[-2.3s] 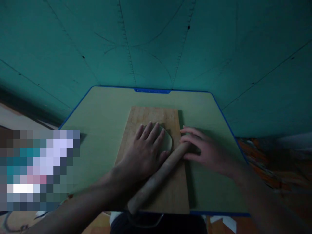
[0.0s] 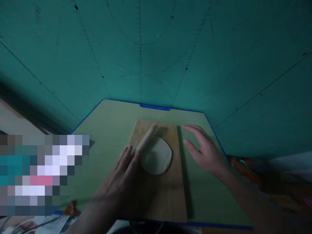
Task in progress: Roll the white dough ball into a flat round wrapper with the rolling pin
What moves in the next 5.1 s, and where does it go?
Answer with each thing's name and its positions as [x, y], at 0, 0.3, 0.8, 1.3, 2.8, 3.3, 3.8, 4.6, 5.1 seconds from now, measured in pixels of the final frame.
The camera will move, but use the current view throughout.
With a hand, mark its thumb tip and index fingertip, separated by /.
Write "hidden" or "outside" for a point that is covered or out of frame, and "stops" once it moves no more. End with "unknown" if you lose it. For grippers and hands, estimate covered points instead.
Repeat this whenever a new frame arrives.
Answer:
wooden rolling pin: [136, 153] [115, 151] [119, 149] stops
left hand: [123, 172]/[139, 152] [114, 164]/[123, 153] [147, 173]/[150, 167] [151, 169]/[150, 166] [141, 145]/[141, 149] [147, 145]/[145, 145] [147, 143]/[145, 146] [151, 147]/[150, 148] [148, 152]/[147, 153]
right hand: [183, 143]/[178, 129] [156, 177]/[153, 158] [156, 170]/[158, 168] [163, 165]/[161, 165] [157, 160]/[155, 161] [150, 178]/[154, 167] [153, 177]/[155, 170] [155, 174]/[155, 171] [154, 174]/[155, 171]

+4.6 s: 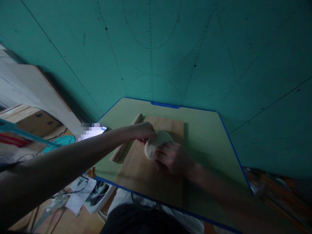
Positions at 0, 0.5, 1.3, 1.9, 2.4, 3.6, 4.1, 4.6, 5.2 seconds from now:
flat round white dough: [158, 145] [158, 146] [159, 147] [162, 148] [161, 148] [159, 147] [160, 139] [158, 134] [157, 133]
left hand: [155, 138]/[155, 139] [152, 142]/[151, 143] [157, 140]/[156, 139] [157, 137]/[154, 141] [159, 136]/[159, 138] [163, 136]/[163, 137] [168, 155]/[164, 147] [158, 142]/[157, 143] [150, 144]/[155, 140]
right hand: [154, 160]/[155, 158] [153, 159]/[156, 159] [162, 139]/[158, 132] [161, 134]/[158, 135] [162, 134]/[162, 133] [167, 138]/[169, 140] [166, 136]/[168, 139] [162, 146]/[158, 134] [159, 141]/[160, 140]

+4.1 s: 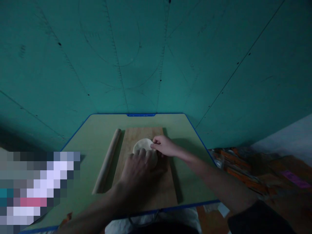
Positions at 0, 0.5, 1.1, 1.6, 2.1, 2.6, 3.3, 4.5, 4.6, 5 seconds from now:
flat round white dough: [145, 150] [141, 145] [140, 145] [142, 147] [142, 147] [141, 148] [140, 148] [142, 148] stops
left hand: [155, 162]/[149, 156] [143, 154]/[142, 155] [136, 158]/[140, 153] [138, 160]/[143, 149] [133, 153]/[140, 152] [129, 154]/[136, 148] [133, 148]/[135, 148] [134, 147]/[136, 149] [134, 147]/[137, 148] [133, 146]/[138, 146]
right hand: [149, 146]/[152, 147] [148, 156]/[142, 146] [144, 152]/[144, 151] [145, 151]/[142, 154] [139, 158]/[135, 147] [140, 154]/[139, 155] [136, 151]/[134, 149] [146, 148]/[140, 147] [145, 147]/[141, 148] [147, 146]/[141, 145]

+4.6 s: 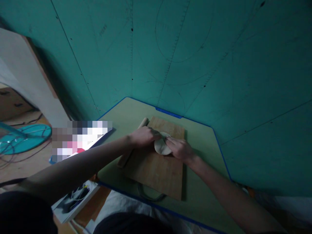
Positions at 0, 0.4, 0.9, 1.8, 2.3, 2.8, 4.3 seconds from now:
left hand: [157, 139]/[158, 142] [158, 139]/[161, 140] [160, 138]/[163, 138] [155, 141]/[161, 137] [165, 142]/[162, 143] stops
right hand: [167, 145]/[162, 143] [169, 145]/[163, 141] [172, 141]/[166, 139] [165, 135]/[161, 135] [167, 135]/[163, 135] [168, 139]/[167, 142] [169, 139]/[169, 140]

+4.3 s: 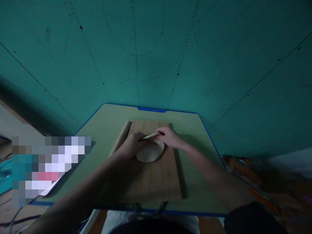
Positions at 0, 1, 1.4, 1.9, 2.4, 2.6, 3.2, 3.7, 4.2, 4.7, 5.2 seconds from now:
flat round white dough: [150, 148] [149, 146] [149, 146] [149, 147] [149, 147] [149, 146] [150, 145] [150, 144] [151, 142] [150, 130] [148, 128]
wooden cutting board: [150, 159] [150, 159] [150, 159] [150, 159] [150, 159] [150, 159] [150, 159] [150, 163] [152, 164] stops
left hand: [150, 140]/[148, 144] [151, 138]/[150, 142] [150, 137]/[150, 141] [152, 144]/[151, 141] [151, 143]/[149, 142] [151, 143]/[151, 143] [153, 143]/[153, 143] [152, 143]/[153, 142] [153, 140]/[155, 141] [152, 127]/[155, 124] [147, 120]/[145, 121]
right hand: [155, 137]/[155, 139] [154, 133]/[155, 132] [154, 143]/[156, 141] [154, 141]/[157, 138] [154, 140]/[156, 134] [154, 139]/[157, 133] [156, 138]/[158, 132] [156, 136]/[157, 130] [158, 132]/[159, 128] [165, 120]/[160, 121] [155, 130]/[155, 126]

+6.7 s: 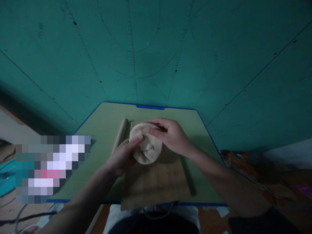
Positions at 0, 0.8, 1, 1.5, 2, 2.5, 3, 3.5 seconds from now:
flat round white dough: [146, 143] [136, 139] [136, 140] [116, 137] [134, 147] [131, 147] [131, 147] [134, 148]
small white dough scrap: hidden [154, 148] [154, 148] [153, 149] [157, 145] [153, 148] [153, 147] [156, 141]
left hand: [142, 136]/[145, 135] [135, 132]/[136, 126] [135, 133]/[136, 128] [116, 130]/[121, 123] [131, 139]/[133, 135] [129, 140]/[133, 136] stops
right hand: [152, 130]/[149, 126] [157, 144]/[155, 147] [157, 141]/[157, 144] [155, 146]/[151, 143] [160, 137]/[158, 140] [155, 147]/[153, 149] [156, 142]/[155, 145] [154, 141]/[153, 143]

